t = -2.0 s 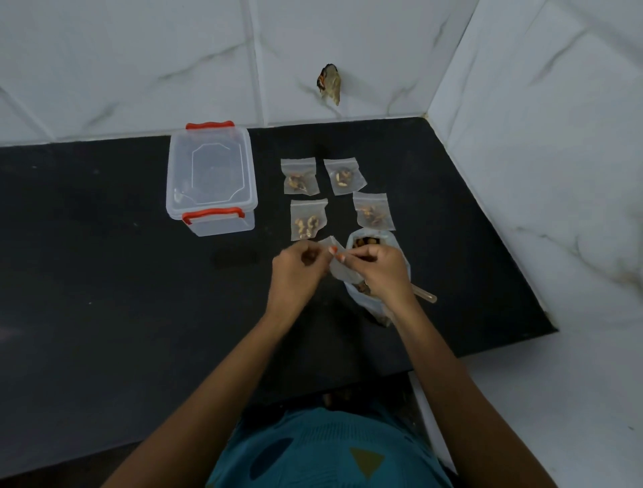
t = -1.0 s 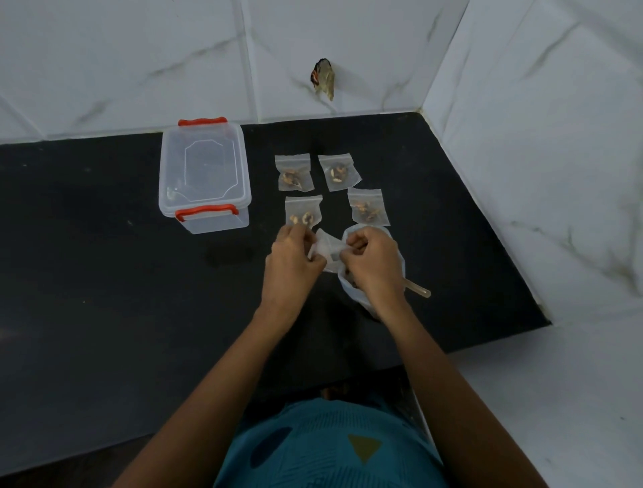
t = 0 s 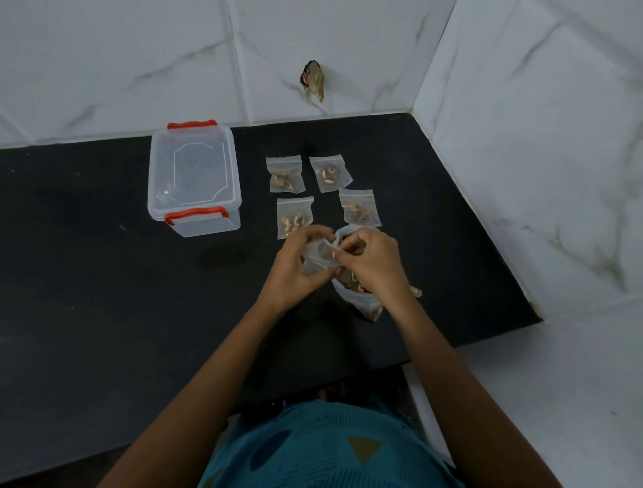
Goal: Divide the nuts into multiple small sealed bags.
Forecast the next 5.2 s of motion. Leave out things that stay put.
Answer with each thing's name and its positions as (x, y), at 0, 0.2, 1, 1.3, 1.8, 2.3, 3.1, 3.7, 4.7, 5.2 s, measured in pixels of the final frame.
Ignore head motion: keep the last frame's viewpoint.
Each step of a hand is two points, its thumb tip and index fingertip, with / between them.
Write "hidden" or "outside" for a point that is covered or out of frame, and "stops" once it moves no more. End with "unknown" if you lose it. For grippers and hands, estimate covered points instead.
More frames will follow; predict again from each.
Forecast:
small clear zip bag: (320, 257) (324, 257) (325, 273) (326, 275) (329, 274) (331, 273) (330, 280) (330, 279) (330, 259) (328, 247)
wooden spoon: (415, 292) (407, 287) (381, 271) (383, 269) (394, 245) (389, 254) (379, 272) (375, 272) (383, 244) (351, 242)
left hand: (345, 268)/(335, 228) (347, 276)/(337, 223) (337, 284)/(334, 246) (343, 285)/(340, 258) (343, 287)/(345, 258) (342, 286)/(343, 258) (342, 293)/(345, 264) (342, 295)/(345, 262) (349, 276)/(340, 239) (354, 261)/(337, 227)
right hand: (333, 249)/(337, 246) (334, 249)/(337, 249) (396, 277)/(402, 267) (397, 280)/(400, 274) (401, 250)/(398, 242) (397, 256)/(394, 252) (396, 264)/(389, 268) (389, 266)/(383, 272) (414, 242)/(405, 243) (362, 260)/(356, 248)

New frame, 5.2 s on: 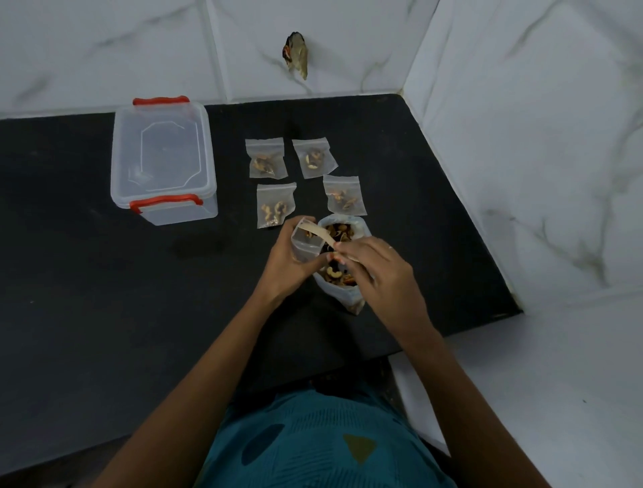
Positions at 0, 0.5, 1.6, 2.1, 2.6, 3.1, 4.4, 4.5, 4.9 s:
small clear zip bag: (307, 239) (302, 240) (299, 263) (302, 263) (297, 259) (298, 256) (316, 245) stops
wooden spoon: (329, 238) (339, 236) (366, 253) (353, 258) (358, 256) (363, 252) (328, 251) (335, 247) (348, 241)
left hand: (335, 255)/(318, 218) (328, 252)/(311, 219) (312, 280)/(306, 243) (319, 279)/(316, 246) (314, 275)/(308, 236) (315, 273)/(308, 240) (341, 260)/(325, 226) (341, 257)/(324, 224) (333, 258)/(319, 224)
right hand: (342, 256)/(337, 242) (358, 242)/(354, 232) (383, 251)/(377, 248) (371, 252)/(364, 255) (381, 253)/(374, 257) (391, 252)/(384, 253) (335, 258)/(330, 250) (344, 251)/(339, 242) (369, 242)/(366, 230)

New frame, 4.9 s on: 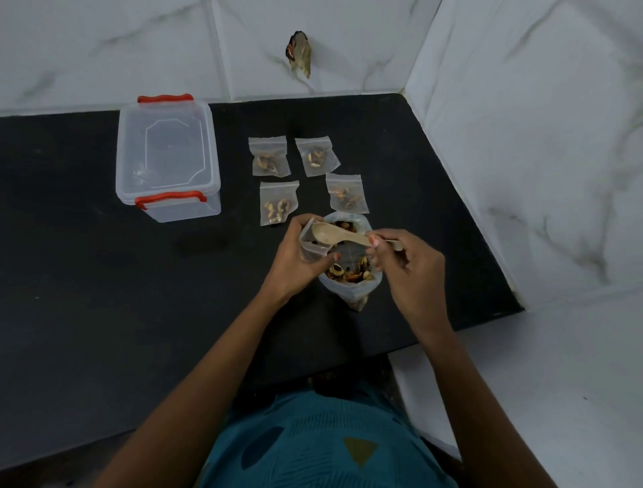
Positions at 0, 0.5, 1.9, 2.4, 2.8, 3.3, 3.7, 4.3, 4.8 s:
small clear zip bag: (315, 239) (304, 262) (301, 253) (315, 244) (317, 244) (310, 245) (311, 244) (327, 231) (337, 229)
wooden spoon: (353, 237) (370, 262) (373, 244) (348, 242) (349, 248) (381, 255) (365, 266) (367, 269) (370, 273)
left hand: (337, 255)/(323, 221) (321, 275)/(314, 242) (320, 268)/(307, 234) (337, 263)/(319, 226) (340, 260)/(323, 225) (332, 262)/(316, 228) (337, 258)/(316, 224) (346, 249)/(326, 212) (320, 219)/(326, 209)
right hand: (373, 238)/(370, 227) (382, 257)/(376, 257) (407, 243)/(398, 242) (362, 243)/(356, 235) (359, 260)/(354, 246) (406, 253)/(398, 250) (376, 264)/(379, 267) (326, 244)/(327, 225) (358, 227)/(351, 215)

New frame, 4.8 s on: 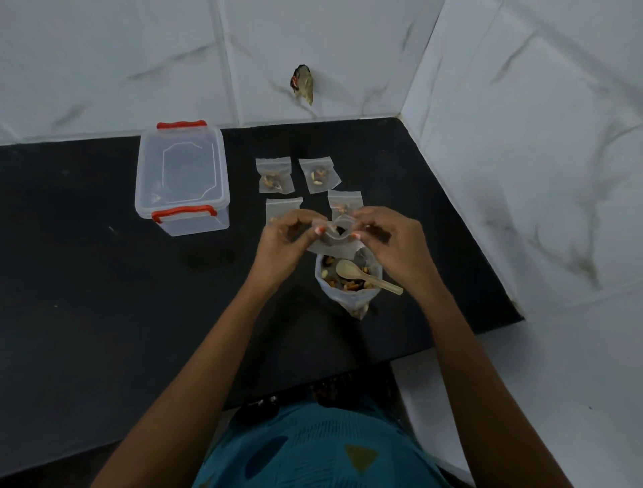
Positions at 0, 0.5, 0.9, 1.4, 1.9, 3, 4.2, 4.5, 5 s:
small clear zip bag: (338, 236) (336, 236) (342, 231) (344, 227) (347, 212) (346, 224) (345, 218) stops
left hand: (321, 228)/(327, 218) (325, 206)/(328, 206) (332, 202)/(334, 207) (329, 196)/(335, 196) (331, 200)/(334, 197) (331, 196)/(336, 189) (342, 199)/(348, 194) (343, 202)/(351, 196) (334, 194)/(339, 189)
right hand: (356, 234)/(350, 224) (358, 213)/(361, 187) (360, 206)/(359, 203) (357, 205)/(358, 199) (359, 209)/(361, 205) (356, 208)/(355, 196) (355, 203)/(352, 194) (357, 201)/(353, 192) (363, 194)/(363, 188)

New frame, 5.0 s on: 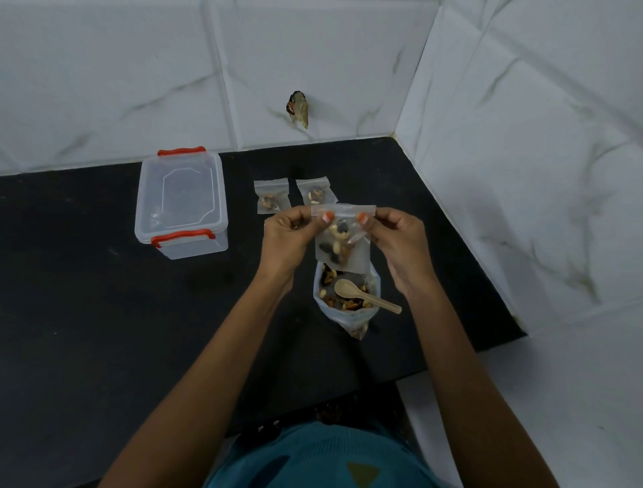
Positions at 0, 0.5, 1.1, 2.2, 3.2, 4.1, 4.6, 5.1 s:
small clear zip bag: (343, 238) (348, 238) (350, 240) (346, 249) (355, 258) (343, 231) (361, 211) (369, 190)
left hand: (328, 217)/(333, 212) (324, 220)/(330, 216) (326, 217)/(323, 203) (342, 230)/(346, 221) (341, 236)/(349, 229) (319, 205)/(329, 203) (348, 201)/(350, 186) (359, 191)/(348, 172)
right hand: (356, 216)/(357, 210) (363, 218)/(361, 212) (370, 219)/(367, 208) (362, 226)/(351, 222) (346, 236)/(343, 233) (357, 209)/(357, 204) (375, 199)/(374, 191) (378, 174)/(386, 170)

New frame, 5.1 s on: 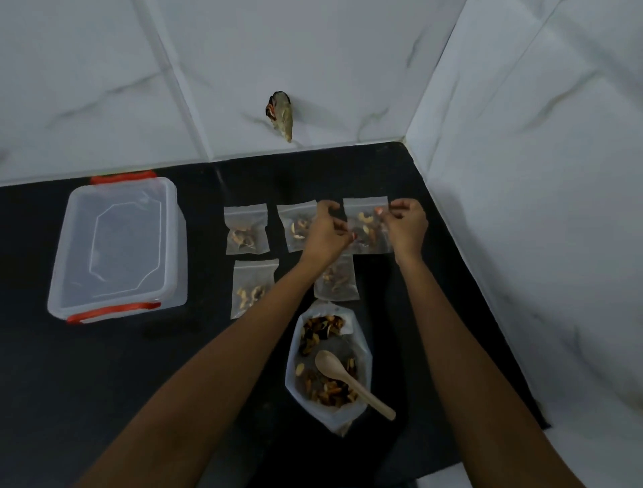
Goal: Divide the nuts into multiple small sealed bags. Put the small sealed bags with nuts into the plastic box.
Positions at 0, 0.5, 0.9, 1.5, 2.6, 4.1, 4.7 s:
clear plastic box with red latches: (118, 248) (118, 248) (118, 248) (118, 248) (121, 268) (120, 429) (111, 439)
left hand: (353, 233)/(341, 205) (346, 225)/(350, 221) (348, 224)/(344, 203) (199, 237)/(196, 208) (89, 197)/(91, 194) (199, 413)/(197, 357) (128, 412)/(134, 365)
right hand: (379, 208)/(389, 201) (375, 208)/(373, 202) (375, 209)/(373, 202) (235, 268)/(237, 256) (149, 307)/(182, 289) (217, 407)/(215, 404) (236, 387)/(239, 360)

